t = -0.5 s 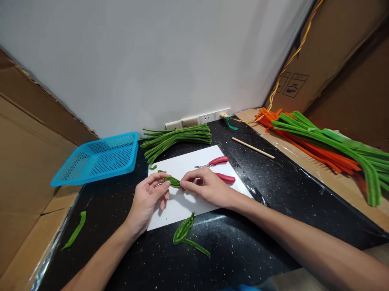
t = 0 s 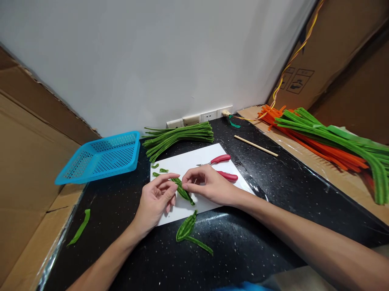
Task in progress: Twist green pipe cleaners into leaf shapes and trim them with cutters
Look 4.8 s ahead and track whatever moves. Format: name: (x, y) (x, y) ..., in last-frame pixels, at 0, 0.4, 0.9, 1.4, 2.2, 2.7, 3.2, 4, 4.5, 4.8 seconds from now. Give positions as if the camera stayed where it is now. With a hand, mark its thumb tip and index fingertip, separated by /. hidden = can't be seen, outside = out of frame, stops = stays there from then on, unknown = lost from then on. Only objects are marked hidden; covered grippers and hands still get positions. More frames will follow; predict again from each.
green pipe cleaner leaf: (182, 191) (182, 191) (187, 189) (183, 196) (186, 192) (176, 181) (175, 181) (177, 177) stops
left hand: (180, 185)/(179, 177) (178, 184)/(176, 176) (181, 186)/(178, 180) (185, 193)/(177, 186) (189, 198)/(180, 186) (178, 183)/(170, 174) (178, 186)/(174, 178) (169, 176)/(175, 172) (172, 179)/(174, 176) (174, 181)/(174, 177)
right hand: (179, 188)/(181, 191) (180, 185)/(184, 190) (180, 183)/(183, 183) (186, 199)/(179, 183) (188, 197)/(183, 186) (178, 191)/(180, 184) (180, 181)/(182, 191) (183, 171)/(187, 172) stops

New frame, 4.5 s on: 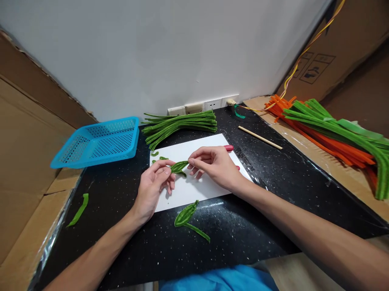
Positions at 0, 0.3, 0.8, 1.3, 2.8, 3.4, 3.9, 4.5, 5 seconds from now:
left hand: (173, 166)/(174, 164) (175, 168)/(174, 165) (177, 171)/(176, 165) (172, 167)/(176, 167) (183, 178)/(177, 164) (186, 182)/(179, 167) (185, 180)/(178, 168) (180, 173)/(178, 168) (179, 173)/(180, 173)
right hand: (184, 161)/(188, 162) (185, 160)/(187, 160) (185, 158)/(189, 159) (184, 158)/(189, 159) (181, 168)/(183, 166) (185, 180)/(185, 179) (184, 180)/(185, 182) (182, 178)/(185, 179) (182, 178)/(186, 178)

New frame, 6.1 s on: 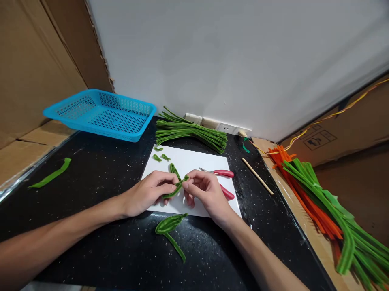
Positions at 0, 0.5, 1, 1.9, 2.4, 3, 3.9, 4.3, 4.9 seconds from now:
green pipe cleaner leaf: (174, 189) (178, 190) (178, 179) (169, 187) (172, 192) (176, 191) (173, 189) (174, 187) (176, 186)
left hand: (180, 186)/(173, 196) (185, 187)/(174, 195) (183, 181)/(179, 198) (182, 178)/(159, 193) (184, 194)/(180, 207) (173, 194)/(172, 201) (181, 186)/(175, 202) (182, 186)/(176, 201) (181, 189)/(168, 199)
right hand: (180, 186)/(185, 186) (182, 185)/(183, 184) (185, 177)/(188, 174) (186, 189)/(179, 189) (185, 190)/(183, 194) (176, 186)/(181, 198) (183, 191)/(180, 189) (184, 190)/(178, 190) (187, 187)/(183, 190)

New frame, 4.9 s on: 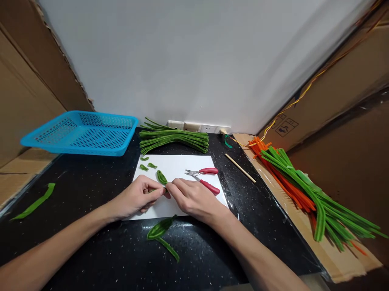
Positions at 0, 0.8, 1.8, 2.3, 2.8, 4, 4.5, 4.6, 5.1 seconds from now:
green pipe cleaner leaf: (163, 191) (158, 197) (154, 183) (153, 187) (158, 175) (163, 184) (165, 178) stops
left hand: (167, 193)/(156, 205) (163, 197)/(160, 208) (168, 187)/(167, 185) (159, 190)/(162, 188) (166, 181)/(164, 178) (164, 185)/(167, 186) (164, 181)/(163, 178) (164, 181)/(163, 177) (167, 184)/(164, 179)
right hand: (172, 190)/(171, 194) (176, 190)/(166, 194) (172, 187)/(168, 188) (168, 190)/(162, 192) (169, 184)/(167, 186) (167, 182)/(169, 189) (170, 181)/(175, 183) (169, 182)/(176, 182) (165, 184)/(168, 186)

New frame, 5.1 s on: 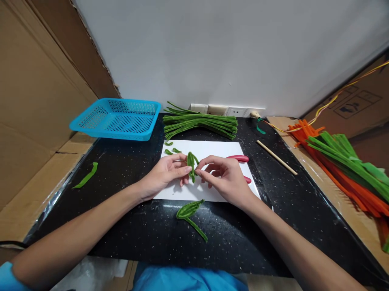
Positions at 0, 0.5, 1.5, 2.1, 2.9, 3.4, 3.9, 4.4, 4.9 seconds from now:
green pipe cleaner leaf: (192, 165) (193, 167) (192, 170) (191, 163) (202, 196) (203, 192) (202, 183) (190, 167) (187, 165)
left hand: (196, 169)/(191, 165) (197, 177)/(190, 163) (198, 171)/(191, 172) (188, 158)/(182, 160) (197, 190)/(204, 174) (194, 184)/(193, 185) (193, 174)/(195, 170) (201, 176)/(196, 166) (198, 169)/(194, 172)
right hand: (194, 170)/(196, 171) (192, 170)/(195, 175) (189, 175)/(192, 179) (199, 162)/(203, 166) (206, 165)/(203, 168) (207, 187)/(202, 184) (209, 180)/(207, 180) (193, 176)/(202, 166) (201, 175)/(196, 176)

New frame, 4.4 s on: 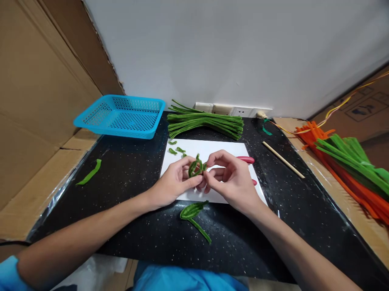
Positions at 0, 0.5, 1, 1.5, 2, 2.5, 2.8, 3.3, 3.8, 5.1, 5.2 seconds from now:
green pipe cleaner leaf: (196, 167) (192, 165) (195, 166) (192, 166) (196, 176) (195, 163) (194, 171) (190, 168) stops
left hand: (207, 177)/(201, 167) (204, 170)/(199, 173) (203, 170)/(200, 179) (201, 179)/(196, 180) (194, 179)/(195, 182) (201, 171)/(192, 180) (197, 182)/(188, 188) (201, 179)/(194, 184) (200, 178)/(197, 181) (200, 168)/(196, 178) (198, 165)/(196, 176)
right hand: (198, 176)/(207, 166) (206, 176)/(201, 177) (209, 174)/(202, 175) (208, 174)/(202, 177) (199, 180)/(203, 183) (206, 175)/(200, 172) (206, 185)/(197, 182) (202, 180)/(200, 186) (203, 178)/(201, 180) (204, 175)/(204, 181) (203, 172)/(203, 176)

